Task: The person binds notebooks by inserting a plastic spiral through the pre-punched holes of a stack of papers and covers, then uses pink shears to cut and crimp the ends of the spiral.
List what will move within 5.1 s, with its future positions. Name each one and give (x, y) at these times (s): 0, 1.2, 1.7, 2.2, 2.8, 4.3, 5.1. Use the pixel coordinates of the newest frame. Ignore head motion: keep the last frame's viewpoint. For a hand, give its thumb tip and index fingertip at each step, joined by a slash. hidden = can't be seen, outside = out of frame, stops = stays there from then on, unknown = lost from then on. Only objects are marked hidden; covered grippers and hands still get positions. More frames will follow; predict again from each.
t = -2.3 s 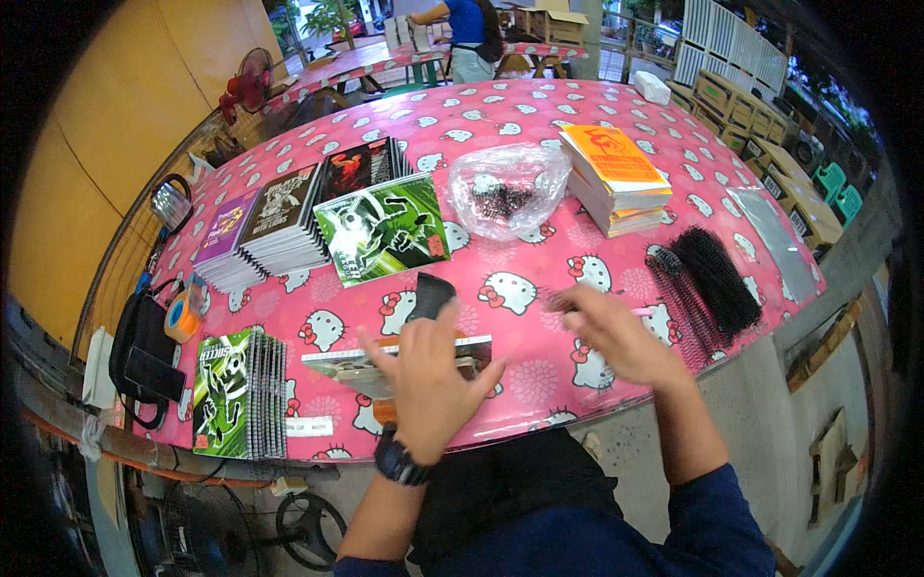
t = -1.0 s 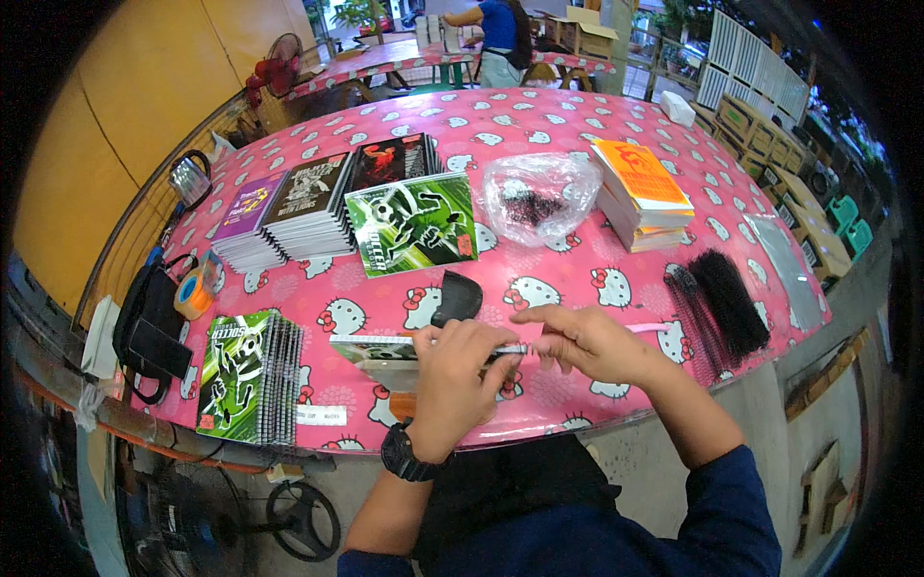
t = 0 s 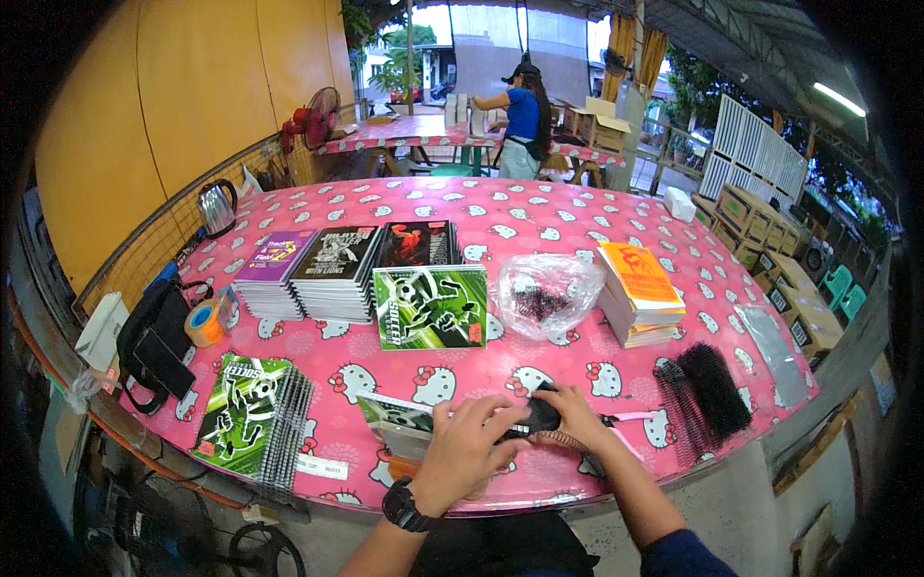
black plastic spiral coil: (560, 439) (559, 439) (560, 439) (559, 439) (554, 433) (547, 436) (537, 446)
black rubber pad: (540, 414) (531, 399) (502, 402) (526, 385) (524, 407) (507, 408) (467, 407)
left hand: (520, 438)/(519, 423) (475, 432)/(453, 398) (476, 430)/(452, 391) (487, 429)/(483, 413) (486, 428)/(475, 416) (464, 434)/(451, 395) (445, 423)/(357, 371)
right hand: (535, 440)/(534, 395) (574, 391)/(527, 391) (553, 390)/(502, 394) (569, 377)/(524, 376) (530, 445)/(529, 396) (539, 388)/(493, 394) (492, 397)/(478, 394)

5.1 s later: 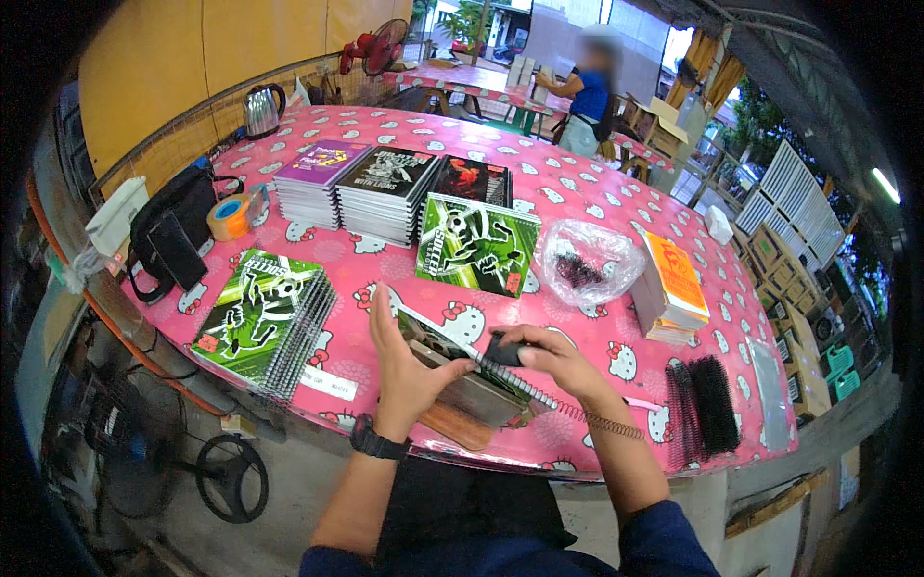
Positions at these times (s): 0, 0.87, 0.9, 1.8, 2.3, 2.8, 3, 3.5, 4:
green soccer notebook: (465, 361) (486, 371) (486, 370) (488, 370) (539, 362) (530, 369) (526, 373) (334, 285) (245, 310)
black plastic spiral coil: (560, 407) (550, 386) (544, 385) (513, 368) (538, 351) (531, 352) (535, 349) hidden hidden
black rubber pad: (505, 351) (502, 337) (489, 335) (466, 321) (513, 322) stops
metal holder with wooden base: (465, 405) (465, 405) (465, 405) (465, 405) (465, 405) (465, 405) (465, 405) (465, 405) (493, 391)
left hand: (476, 363)/(402, 288) (440, 336)/(419, 299) (439, 334)/(419, 298) (441, 339)/(421, 305) (455, 366)/(444, 349) (435, 363)/(440, 360) (447, 359)/(449, 353) (245, 324)/(248, 323) (188, 332)/(180, 322)
right hand: (532, 346)/(512, 341) (531, 320)/(499, 319) (511, 323)/(491, 320) (470, 329)/(470, 309) (466, 371)/(467, 343) (451, 367)/(456, 350) (463, 366)/(462, 353) (578, 338)/(596, 300) (527, 390)/(538, 357)

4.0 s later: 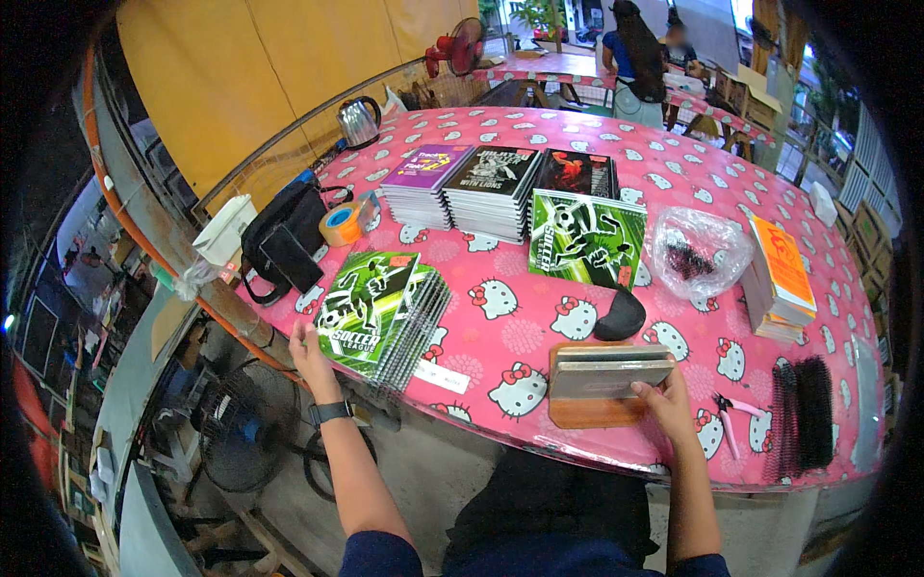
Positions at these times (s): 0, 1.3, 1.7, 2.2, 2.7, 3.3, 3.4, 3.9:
green soccer notebook: (586, 239) (586, 239) (586, 239) (594, 240) (648, 325) (638, 331) (633, 332) (568, 358)
left hand: (311, 326)/(303, 317) (404, 328)/(391, 308) (539, 260)/(540, 237) (591, 210)/(590, 196) (666, 300)/(693, 278) (679, 314)/(691, 296) (670, 326)/(681, 311) (525, 340)/(487, 296)
right hand: (637, 386)/(651, 353) (645, 419)/(665, 370) (676, 423)/(681, 393) (671, 412)/(672, 396) (673, 371)/(675, 346) (668, 371)/(665, 360) (660, 382)/(660, 369) (607, 432)/(644, 374)

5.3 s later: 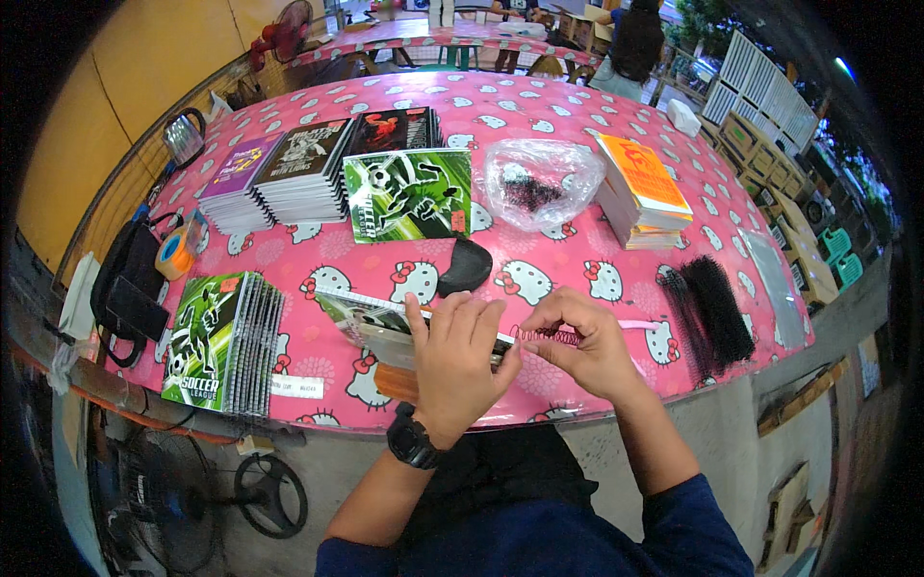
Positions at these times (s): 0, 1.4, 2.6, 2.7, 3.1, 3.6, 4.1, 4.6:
green soccer notebook: (411, 326) (409, 328) (478, 337) (466, 337) (506, 346) (518, 348) (505, 342) (443, 330)
black plastic spiral coil: (560, 338) (548, 335) (566, 365) (555, 372) (560, 342) (551, 356) (559, 335) (529, 332)
black rubber pad: (465, 268) (465, 268) (456, 273) (455, 282) (491, 308) (491, 298) (480, 304) (440, 318)
left hand: (512, 345)/(501, 306) (497, 340)/(496, 329) (481, 345)/(473, 335) (475, 349)/(469, 336) (473, 340)/(466, 336) (446, 342)/(429, 324) (426, 337)/(410, 316) (392, 340)/(363, 299)
right hand: (534, 343)/(527, 324) (532, 341)/(519, 316) (446, 302)/(454, 257) (449, 315)/(458, 267) (476, 339)/(492, 284) (507, 290)/(473, 301) (489, 308)/(465, 299) (455, 298)/(434, 298)

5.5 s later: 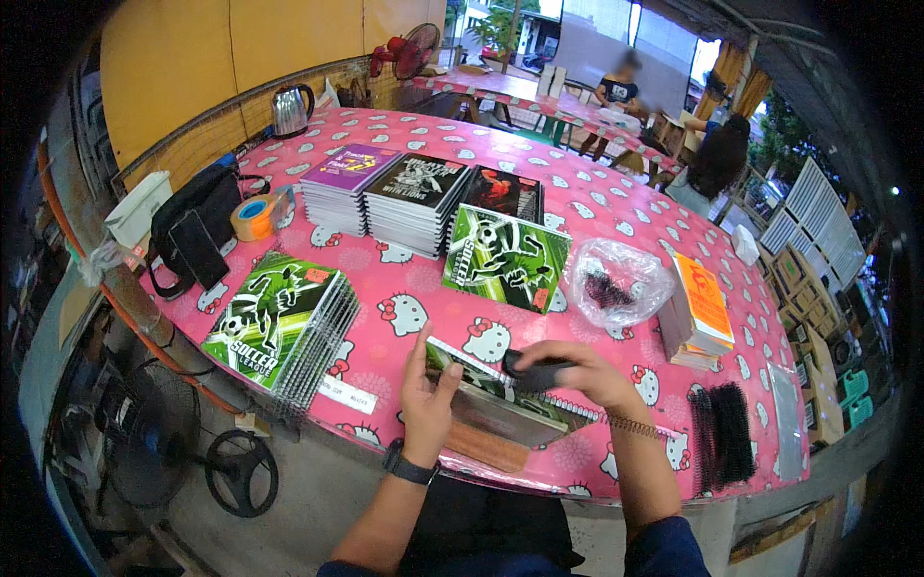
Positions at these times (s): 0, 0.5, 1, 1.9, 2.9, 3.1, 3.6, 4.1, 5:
green soccer notebook: (505, 389) (498, 390) (502, 394) (602, 410) (557, 387) (559, 384) (551, 387) (461, 357) (279, 313)
black plastic spiral coil: (585, 413) (546, 394) (532, 386) (609, 395) (566, 372) (569, 368) (559, 374) hidden hidden
black rubber pad: (534, 371) (507, 351) (507, 337) (542, 334) stops
left hand: (460, 365)/(429, 326) (449, 358)/(434, 326) (451, 359)/(436, 326) (355, 225)/(201, 172) (465, 376)/(455, 327) (481, 368)/(477, 349) (473, 365)/(471, 359) (421, 315)/(417, 305) (202, 316)/(218, 306)
right hand: (556, 365)/(531, 358) (527, 349)/(511, 343) (516, 335)/(492, 333) (655, 363)/(653, 306) (504, 377)/(508, 345) (492, 367)/(494, 352) (487, 367)/(493, 353) (440, 324)/(439, 311) (339, 263)/(336, 256)

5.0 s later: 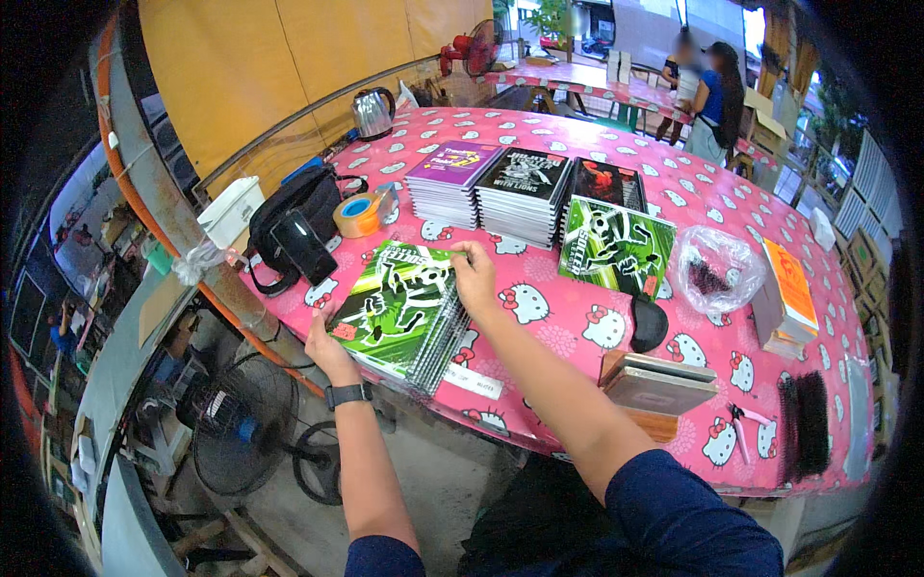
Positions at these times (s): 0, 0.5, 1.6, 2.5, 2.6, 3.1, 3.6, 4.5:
green soccer notebook: (396, 306) (395, 302) (432, 301) stops
green soccer notebook: (616, 248) (616, 248) (668, 266) (641, 347) (608, 360) (590, 366) (625, 367) (622, 364)
black plastic spiral coil: hidden hidden hidden hidden hidden (782, 433) (809, 396) (721, 399)
left hand: (316, 310)/(333, 300) (314, 315)/(331, 299) (597, 303)/(545, 248) (598, 353)/(595, 325) (558, 352)/(553, 323) (548, 312)/(561, 309) (687, 396)/(683, 354) (688, 400)/(694, 374)
right hand: (456, 257)/(452, 250) (468, 250)/(476, 240) (728, 284)/(735, 278) (694, 404)/(695, 384) (669, 418)/(689, 374) (768, 407)/(775, 407) (812, 373)/(814, 363) (707, 402)/(707, 388)

